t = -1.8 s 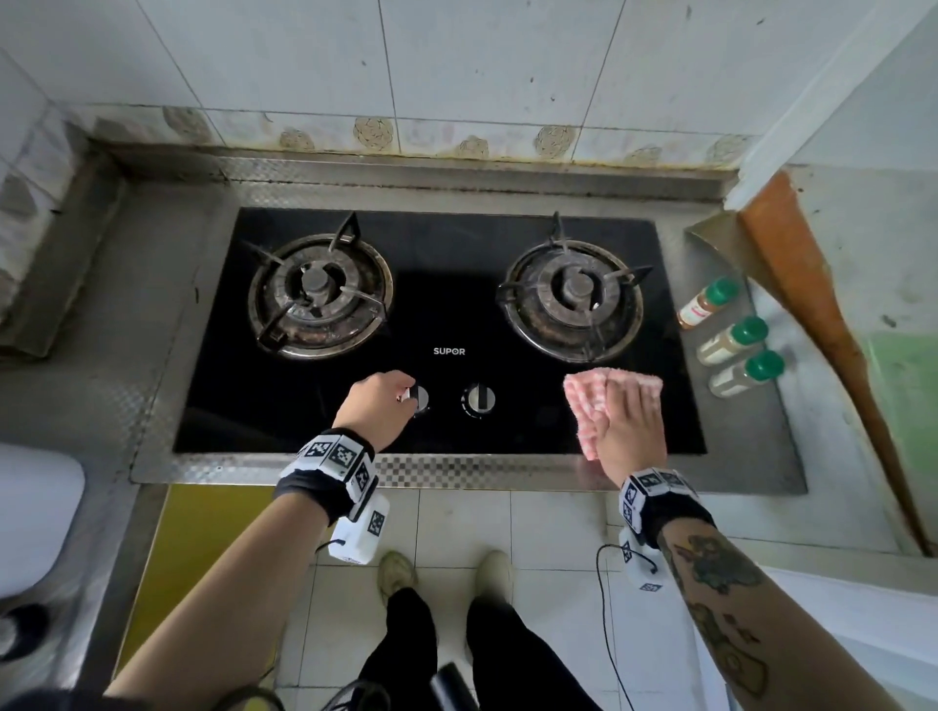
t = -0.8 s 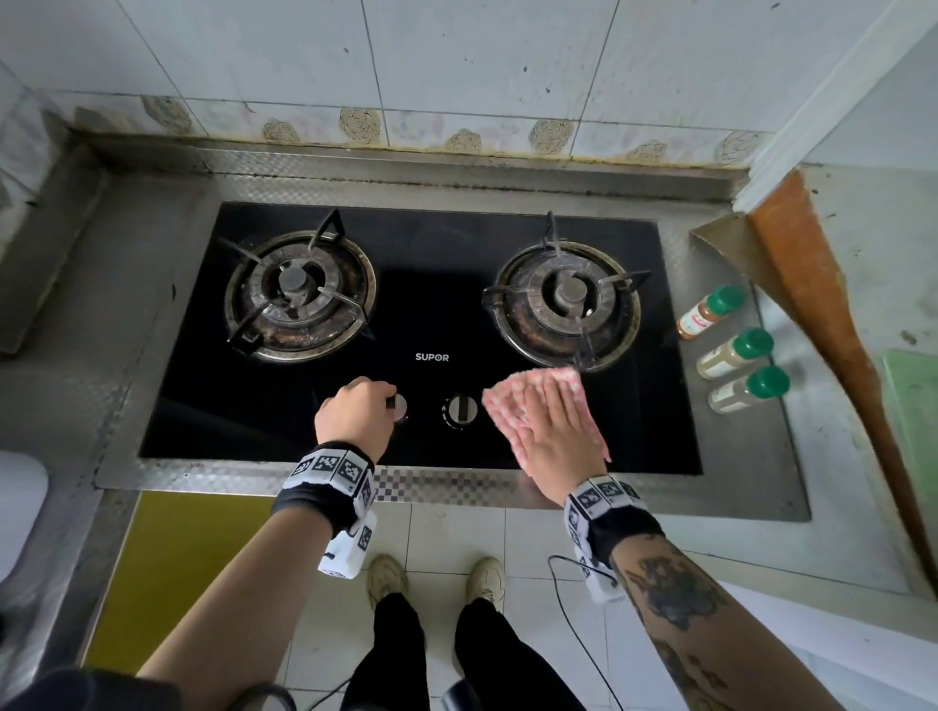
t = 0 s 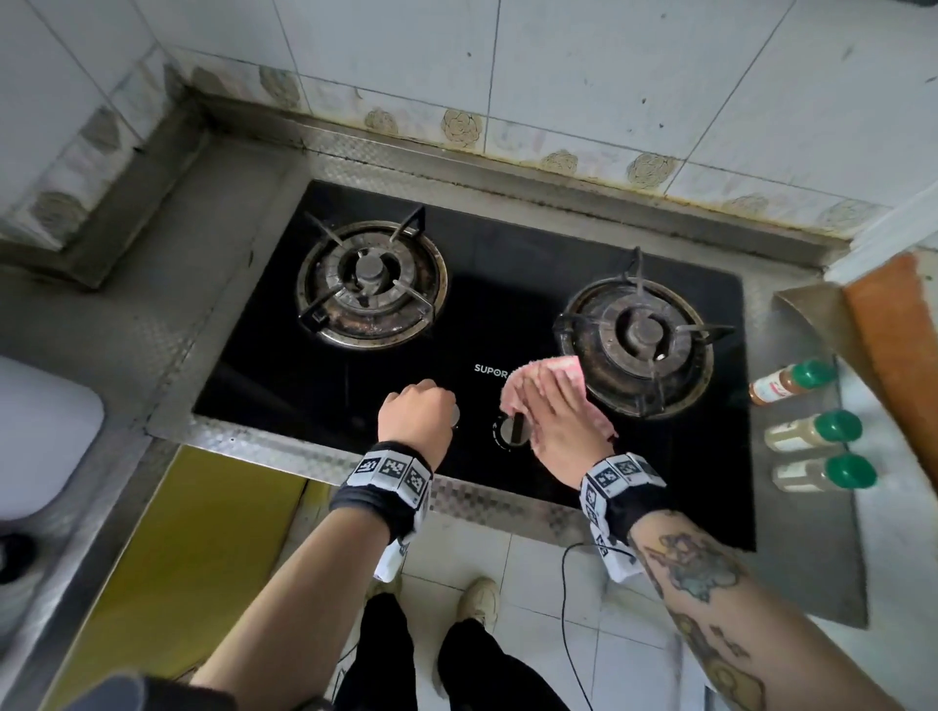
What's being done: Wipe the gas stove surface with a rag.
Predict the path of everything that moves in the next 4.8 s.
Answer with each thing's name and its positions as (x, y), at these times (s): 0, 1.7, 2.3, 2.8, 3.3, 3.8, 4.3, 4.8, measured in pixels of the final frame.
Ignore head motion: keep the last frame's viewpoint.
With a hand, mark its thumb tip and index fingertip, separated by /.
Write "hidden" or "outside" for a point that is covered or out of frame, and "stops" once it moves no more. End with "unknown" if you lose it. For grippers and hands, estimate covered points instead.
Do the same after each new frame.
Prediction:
pink checkered rag: (548, 393) (463, 355) (391, 374) (328, 391) (327, 373) (383, 422) (441, 476) (463, 468)
left hand: (437, 417)/(448, 416) (285, 422)/(265, 390) (285, 418)/(265, 393) (285, 419)/(262, 391) (273, 421)/(258, 393) stops
right hand: (536, 432)/(533, 389) (463, 380)/(452, 333) unknown

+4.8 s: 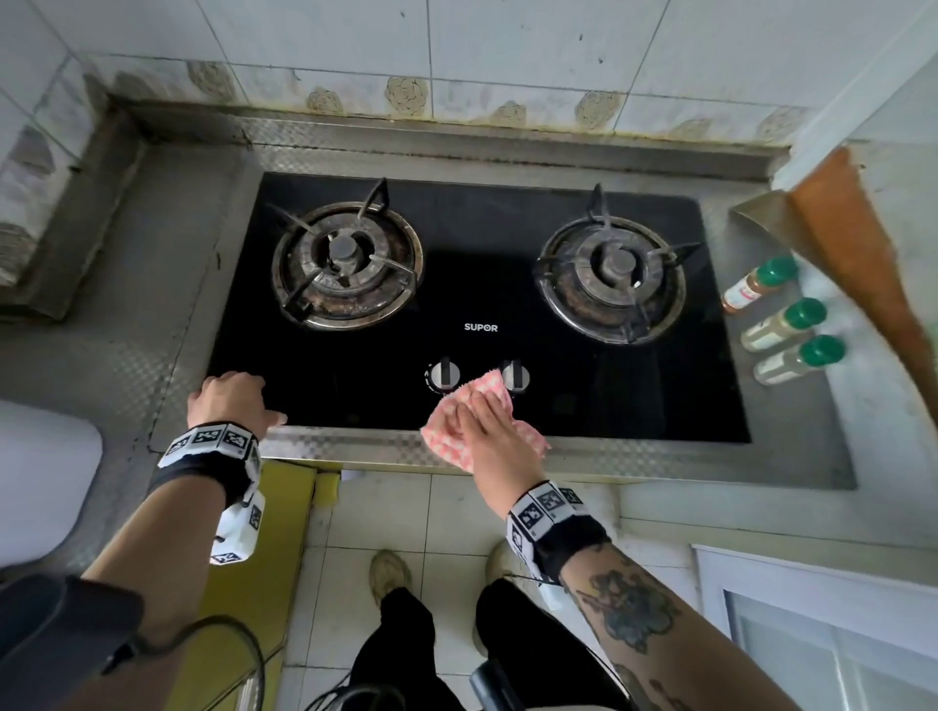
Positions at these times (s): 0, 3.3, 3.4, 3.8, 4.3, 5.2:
pink checkered rag: (475, 421) hidden (339, 451) (374, 372) (262, 353) (650, 410)
left hand: (280, 416)/(256, 390) (277, 411)/(261, 392) (280, 411)/(263, 390) (283, 412)/(263, 391) (211, 406)/(226, 379) (365, 402)/(366, 393)

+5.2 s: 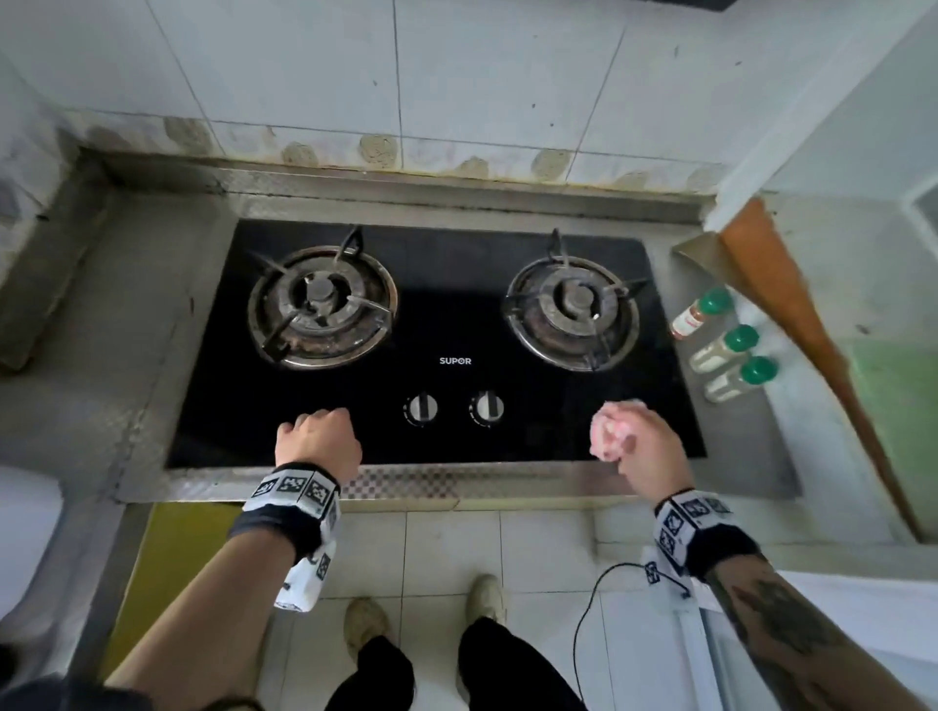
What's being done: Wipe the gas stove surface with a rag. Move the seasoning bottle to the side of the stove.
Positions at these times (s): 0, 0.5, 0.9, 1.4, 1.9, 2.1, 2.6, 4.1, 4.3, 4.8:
pink checkered rag: (613, 431) (597, 389) (606, 392) (618, 395) (631, 385) (639, 387) (648, 406) stops
green-capped bottle of white seasoning: (740, 378) (740, 378) (740, 378) (740, 378) (740, 378) (740, 378) (740, 378) (842, 245) (840, 219) (818, 174)
left hand: (342, 438)/(343, 430) (391, 439)/(379, 415) (423, 436)/(405, 387) (433, 445)/(429, 415) (375, 443)/(364, 419) (361, 441)/(349, 417) (488, 398)/(481, 378) (543, 393)/(524, 370) (533, 386)/(517, 371) (539, 378)/(530, 364)
right hand: (614, 428)/(603, 434) (603, 427)/(593, 384) unknown

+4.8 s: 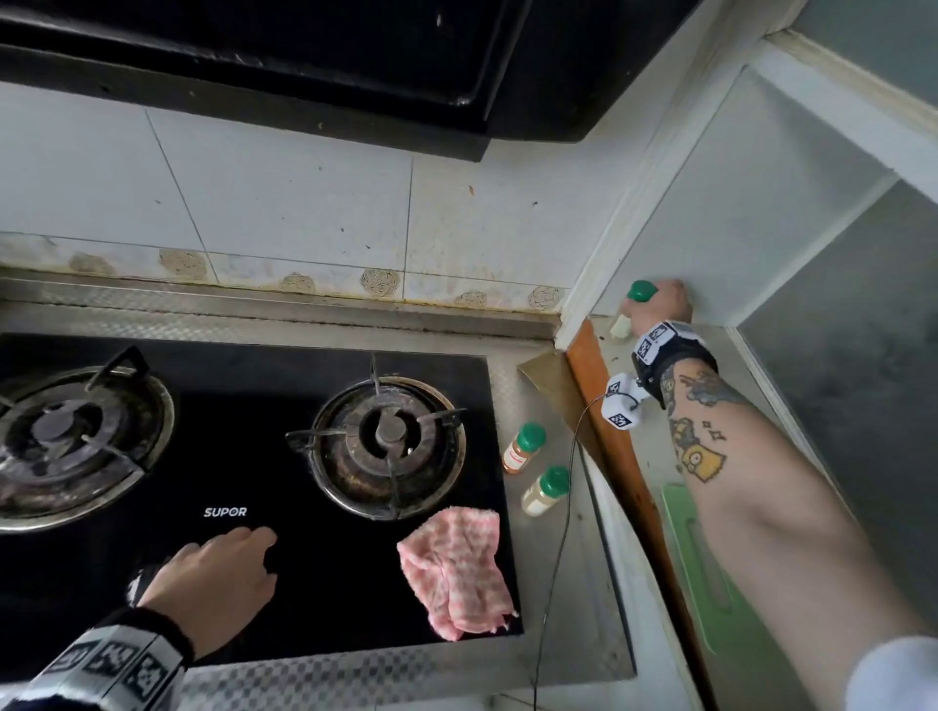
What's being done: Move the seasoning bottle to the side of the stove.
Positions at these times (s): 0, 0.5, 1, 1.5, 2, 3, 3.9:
green-capped bottle of beige seasoning: (545, 491) (545, 491) (545, 491) (545, 491) (636, 348) (643, 331) (643, 331)
green-capped bottle with red label: (523, 447) (523, 447) (523, 447) (523, 447) (523, 447) (523, 447) (656, 354)
left hand: (283, 554)/(290, 528) (298, 542)/(301, 507) (344, 519)/(348, 490) (348, 506)/(351, 485) (363, 440)/(363, 433) (356, 483)/(367, 476) (331, 562)/(330, 535)
right hand: (622, 306)/(646, 298) (619, 325)/(654, 316) (553, 458)/(596, 435) (542, 484)/(561, 467) (622, 339)/(660, 329) (515, 403)/(547, 377) (659, 343)/(687, 330)

